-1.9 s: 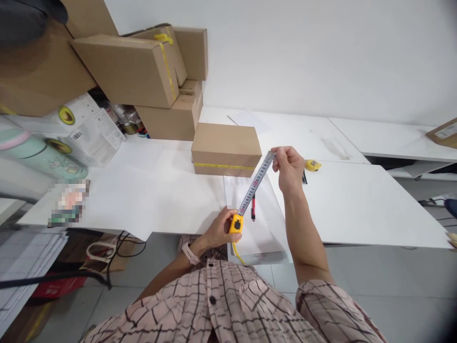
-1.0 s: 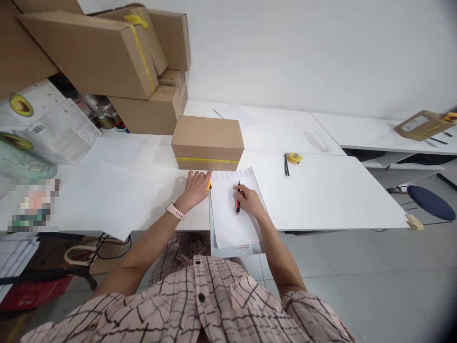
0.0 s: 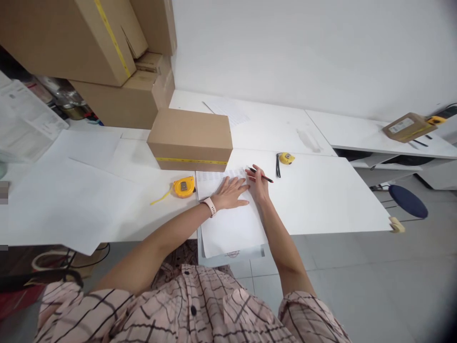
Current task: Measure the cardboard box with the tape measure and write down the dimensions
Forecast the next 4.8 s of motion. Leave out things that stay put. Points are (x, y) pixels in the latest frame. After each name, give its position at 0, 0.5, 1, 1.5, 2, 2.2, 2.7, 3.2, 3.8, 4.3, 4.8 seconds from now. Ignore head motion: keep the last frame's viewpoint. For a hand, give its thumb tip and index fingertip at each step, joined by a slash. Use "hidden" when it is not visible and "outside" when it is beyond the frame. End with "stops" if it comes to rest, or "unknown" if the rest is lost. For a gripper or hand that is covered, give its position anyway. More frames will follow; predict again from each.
red and black pen: (261, 175) (254, 181) (252, 193) (253, 193) (256, 210) (261, 213) (260, 213) (254, 203) (265, 197) stops
white paper sheet with printed table: (229, 214) (230, 212) (227, 215) (230, 214) (226, 229) (231, 233) (232, 234) (229, 235) (229, 233) (228, 229) (228, 229)
left hand: (248, 203)/(248, 188) (238, 232)/(242, 212) (210, 284)/(214, 257) (221, 265)/(221, 233) (217, 231)/(218, 209) (219, 232)/(220, 210) (214, 233)/(212, 212) (215, 233)/(213, 210) (248, 226)/(248, 204) (250, 225)/(252, 207) (251, 224)/(251, 207)
right hand: (258, 169)/(252, 167) (246, 176)/(248, 173) (243, 191)/(246, 187) (246, 189)/(247, 186) (247, 206)/(248, 202) (250, 209)/(251, 207) (248, 209)/(250, 206) (248, 197)/(247, 196) (259, 192)/(255, 190) (256, 189)/(255, 191) (254, 190)/(258, 198)

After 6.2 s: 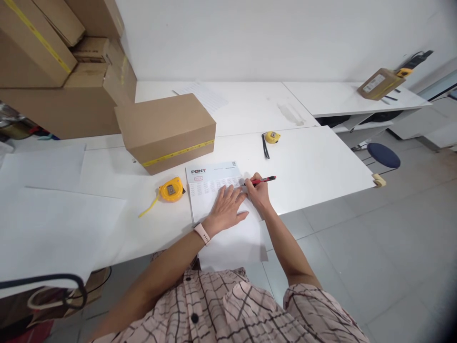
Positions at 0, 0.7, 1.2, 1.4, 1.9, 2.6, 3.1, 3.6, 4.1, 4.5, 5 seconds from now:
yellow tape measure with yellow strap: (171, 191) (171, 191) (171, 191) (171, 191) (171, 191) (171, 191) (167, 191) (128, 192) (122, 193) stops
red and black pen: (259, 181) (261, 180) (261, 180) (262, 180) (262, 180) (282, 232) (259, 232) (243, 217) (232, 206) (225, 194) (227, 190)
white paper sheet with printed table: (226, 222) (226, 222) (226, 222) (226, 222) (226, 222) (226, 222) (222, 222) (213, 216) (212, 212) (208, 209) (208, 210)
left hand: (248, 212)/(246, 195) (248, 212)/(246, 195) (248, 212)/(246, 195) (247, 212)/(246, 195) (248, 212)/(246, 195) (198, 207)/(196, 192) (171, 199)/(168, 182) (139, 200)/(132, 185) (176, 215)/(173, 203) (175, 215)/(171, 202) (176, 213)/(171, 199)
right hand: (247, 180)/(252, 186) (249, 180)/(253, 186) (249, 179)/(253, 185) (250, 179)/(254, 185) (249, 179)/(254, 185) (271, 216)/(273, 218) (244, 221)/(253, 221) (230, 209)/(238, 207) (223, 201)/(226, 195) (215, 188)/(218, 188) (217, 187)/(221, 182)

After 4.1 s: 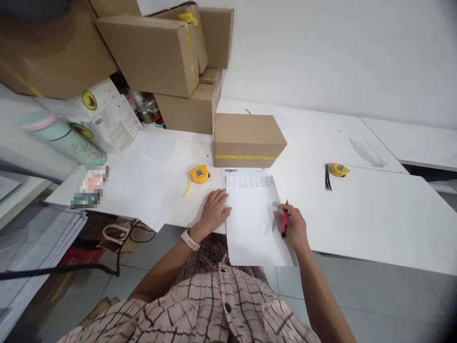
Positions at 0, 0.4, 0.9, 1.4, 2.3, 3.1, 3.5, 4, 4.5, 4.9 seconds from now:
yellow tape measure with yellow strap: (200, 173) (200, 173) (200, 173) (200, 173) (200, 173) (200, 173) (200, 173) (200, 173) (201, 171) (229, 171)
red and black pen: (285, 220) (281, 206) (281, 203) (286, 204) (273, 196) (269, 196) (270, 196) (278, 192) (253, 200) (253, 200)
left hand: (229, 207)/(229, 196) (228, 207)/(227, 195) (230, 206)/(227, 192) (232, 207)/(228, 191) (234, 200)/(228, 189) (228, 190)/(227, 180) (236, 157)/(237, 140) (210, 166)/(201, 152) (209, 178)/(202, 163) (235, 179)/(232, 156)
right hand: (276, 212)/(278, 208) (272, 197)/(272, 198) (272, 197)/(276, 194) (275, 196)/(278, 195) (272, 190)/(266, 187) (269, 193)/(263, 187) (269, 192)/(262, 187) (275, 186)/(269, 182) (260, 188)/(254, 183) (242, 160)/(240, 169)

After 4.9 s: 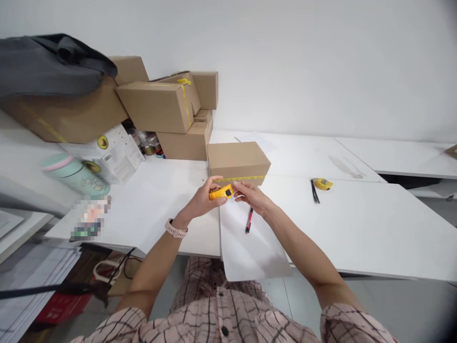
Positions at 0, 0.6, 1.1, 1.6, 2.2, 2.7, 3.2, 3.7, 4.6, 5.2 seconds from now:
yellow tape measure with yellow strap: (221, 192) (194, 152) (196, 152) (197, 152) (195, 153) (197, 156) (242, 188) (244, 181) (236, 183) (201, 163)
left hand: (227, 199)/(223, 179) (195, 148)/(189, 144) (199, 147)/(197, 148) (200, 147)/(202, 151) (196, 146)/(197, 152) (202, 151)/(203, 153) (247, 173)/(247, 182) (247, 166)/(246, 173) (242, 174)/(237, 177) (205, 152)/(201, 156)
right hand: (232, 182)/(232, 190) (265, 140)/(270, 144) (256, 148)/(260, 154) (255, 149)/(261, 155) (255, 149)/(263, 154) (263, 135)/(266, 143) (240, 137)/(237, 137) (239, 136)/(233, 143) (249, 134)/(246, 133) (256, 139)/(255, 148)

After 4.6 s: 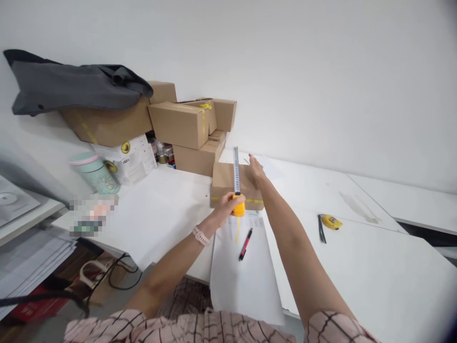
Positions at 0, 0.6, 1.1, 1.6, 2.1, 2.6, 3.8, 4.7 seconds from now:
yellow tape measure with yellow strap: (238, 205) (208, 180) (233, 210) (239, 227) (240, 227) (209, 234) (201, 243) (186, 225)
red and black pen: (246, 244) (246, 244) (246, 244) (246, 244) (246, 244) (246, 244) (247, 243) (238, 230)
cardboard box with yellow tape stripe: (238, 186) (241, 184) (240, 177) (239, 176) (238, 177) (237, 186) (238, 192) (238, 192)
left hand: (245, 197)/(239, 199) (213, 170)/(209, 173) (240, 206)/(235, 202) (248, 224)/(243, 221) (248, 229)/(243, 221) (212, 238)/(215, 220) (205, 254)/(204, 225) (221, 251)/(222, 232)
right hand: (258, 160)/(255, 158) (263, 165)/(262, 173) (256, 153)/(255, 163) (249, 154)/(253, 166) (248, 155)/(253, 167) (250, 167)/(255, 174) (244, 237)/(248, 239) (235, 217)/(228, 224)

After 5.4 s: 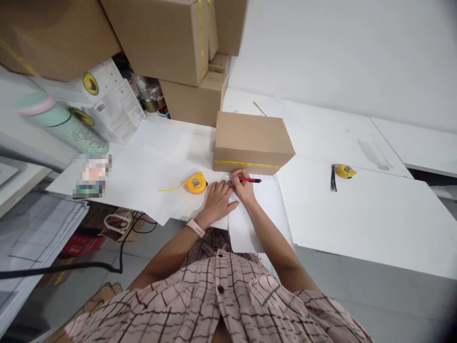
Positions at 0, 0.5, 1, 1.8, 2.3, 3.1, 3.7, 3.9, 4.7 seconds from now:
red and black pen: (246, 180) (246, 176) (245, 177) (246, 176) (247, 176) (247, 176) (247, 175) (246, 176) (258, 197)
right hand: (234, 173)/(235, 176) (234, 174)/(238, 180) (233, 174)/(237, 180) (235, 174)/(239, 180) (236, 176)/(240, 180) (236, 175)/(240, 179) (237, 175)/(240, 179) (236, 175)/(240, 179) (253, 192)/(249, 186)

